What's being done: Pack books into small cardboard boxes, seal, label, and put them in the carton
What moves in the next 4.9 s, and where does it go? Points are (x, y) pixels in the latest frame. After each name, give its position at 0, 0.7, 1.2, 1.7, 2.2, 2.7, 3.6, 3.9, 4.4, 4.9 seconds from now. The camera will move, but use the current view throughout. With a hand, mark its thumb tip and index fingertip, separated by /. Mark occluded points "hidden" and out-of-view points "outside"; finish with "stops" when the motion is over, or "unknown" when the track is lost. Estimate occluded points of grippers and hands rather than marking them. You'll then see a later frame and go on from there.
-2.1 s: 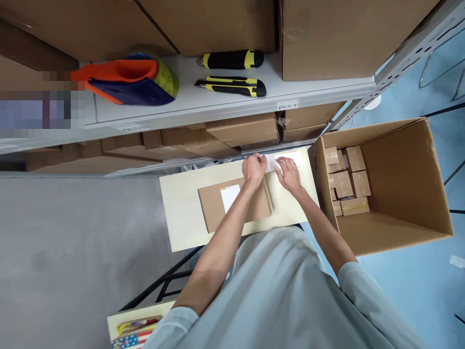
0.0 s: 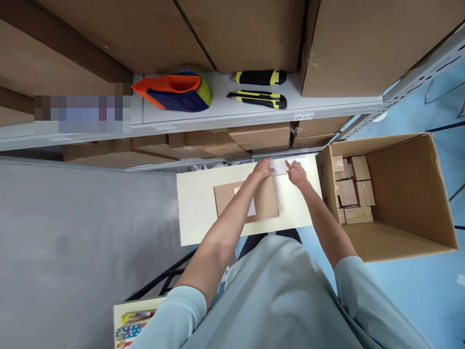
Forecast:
white adhesive label: (278, 167) (280, 168) (275, 168) (249, 202) (226, 209) (213, 215) (219, 217) stops
left hand: (274, 172)/(273, 160) (278, 177)/(279, 163) (274, 170)/(273, 161) (250, 206)/(246, 202) (191, 221)/(207, 218) (184, 236)/(193, 231) (190, 237)/(199, 234) (191, 239)/(199, 235) stops
right hand: (288, 170)/(286, 160) (288, 170)/(285, 161) (290, 171)/(286, 161) (278, 176)/(276, 178) (236, 211)/(245, 204) (222, 218)/(235, 207) (229, 220)/(240, 208) stops

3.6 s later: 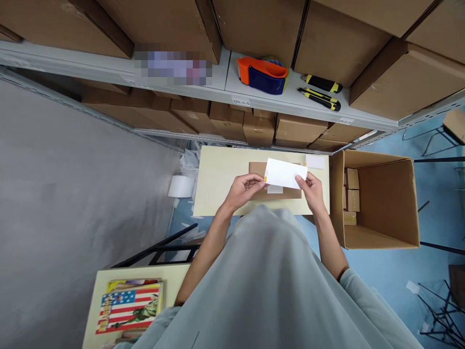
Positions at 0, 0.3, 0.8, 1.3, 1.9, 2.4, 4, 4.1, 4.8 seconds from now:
white adhesive label: (286, 174) (286, 176) (286, 175) (286, 174) (276, 195) (277, 194) (227, 178) (229, 177) (268, 179)
left hand: (268, 182)/(264, 186) (267, 184)/(264, 186) (267, 185)/(263, 187) (267, 184)/(263, 187) (270, 189)/(270, 193) (271, 195)/(271, 199) (111, 153)/(115, 152) unknown
right hand: (297, 176)/(293, 174) (297, 177)/(294, 176) (297, 177)/(294, 175) (296, 176)/(293, 175) (281, 186)/(279, 186) (283, 192)/(282, 194) (238, 178)/(243, 183) (238, 177)/(243, 182) (276, 176)/(275, 182)

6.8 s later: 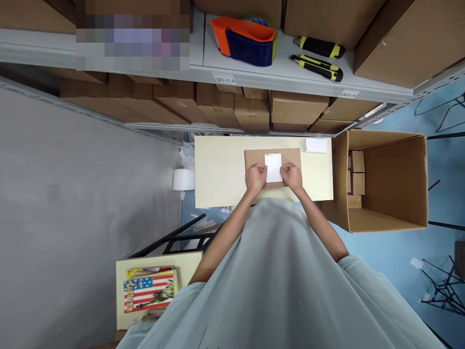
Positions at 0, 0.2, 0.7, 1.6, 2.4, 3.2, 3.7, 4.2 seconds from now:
small flat cardboard box: (272, 169) (272, 169) (272, 169) (272, 169) (272, 169) (273, 171) (269, 164) (261, 162)
white adhesive label: (273, 168) (273, 168) (273, 168) (273, 168) (273, 169) (273, 170) (269, 164) (261, 162)
left hand: (265, 167)/(266, 170) (265, 166)/(266, 169) (266, 171)/(263, 163) (271, 161)/(270, 150) (270, 167)/(268, 155) (257, 187)/(244, 172) (251, 181)/(244, 170) (240, 169)/(231, 156)
right hand: (282, 168)/(281, 171) (282, 168)/(281, 171) (283, 170)/(281, 170) (275, 161)/(275, 151) (274, 164)/(275, 153) (296, 178)/(303, 169) (289, 176)/(290, 168) unknown

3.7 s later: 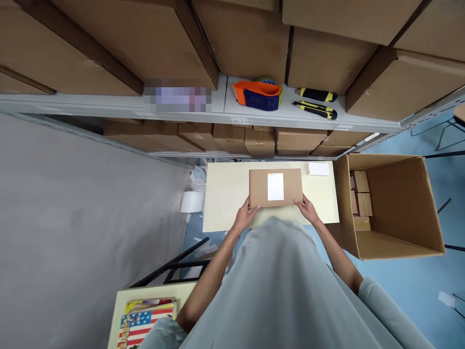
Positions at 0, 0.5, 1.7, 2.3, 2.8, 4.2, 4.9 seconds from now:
white adhesive label: (275, 187) (268, 185) (267, 180) stops
orange and blue tape dispenser: (258, 94) (258, 94) (258, 106) (293, 186) (300, 194) (312, 217) (318, 197)
left hand: (259, 205)/(252, 194) (249, 194)/(240, 181) (257, 144)/(256, 127) (285, 198)/(288, 193) (292, 186)/(289, 181) (303, 216)/(302, 218) (281, 208)/(279, 209)

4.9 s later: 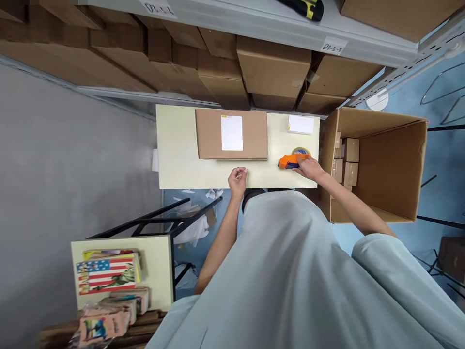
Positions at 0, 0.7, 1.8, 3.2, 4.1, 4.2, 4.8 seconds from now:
small flat cardboard box: (232, 134) (232, 134) (232, 139) (235, 140) (242, 158) stops
white adhesive label: (232, 133) (232, 133) (228, 137) (232, 135) (240, 160) (241, 160) (244, 161)
orange and blue tape dispenser: (294, 160) (290, 156) (269, 175) (294, 143) (253, 188) (254, 187) (288, 186)
left hand: (247, 168)/(245, 170) (241, 162)/(235, 158) (230, 148)/(210, 141) (245, 141)/(231, 129) (248, 140)/(241, 129) stops
right hand: (293, 169)/(297, 161) (288, 164)/(294, 159) (274, 182)/(270, 177) (293, 151)/(296, 146) (262, 191)/(254, 188) (261, 192)/(254, 189) (292, 192)/(288, 187)

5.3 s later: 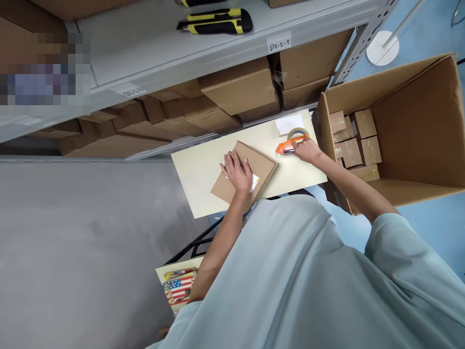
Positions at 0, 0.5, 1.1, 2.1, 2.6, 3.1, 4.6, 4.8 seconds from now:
small flat cardboard box: (244, 176) (229, 175) (228, 166) (240, 170) (240, 172) (193, 196) (242, 172) (241, 171)
white adhesive label: (244, 178) (227, 176) (224, 168) (237, 172) (238, 173) (191, 195) (242, 174) (240, 174)
orange and blue tape dispenser: (292, 143) (279, 175) (270, 186) (283, 164) (286, 143) (179, 82) (113, 35) (113, 35)
left hand: (244, 160)/(235, 151) (250, 157)/(248, 148) (254, 166)/(252, 157) (266, 179)/(268, 169) (267, 181)/(269, 171) (176, 137)/(147, 104) (244, 187)/(229, 174) (259, 182)/(250, 167)
right hand: (297, 150)/(296, 145) (278, 184)/(279, 177) (278, 188)/(272, 184) (280, 171)/(285, 165) (276, 152)/(287, 145) (177, 107)/(185, 83) (281, 166)/(278, 165) (279, 175)/(276, 173)

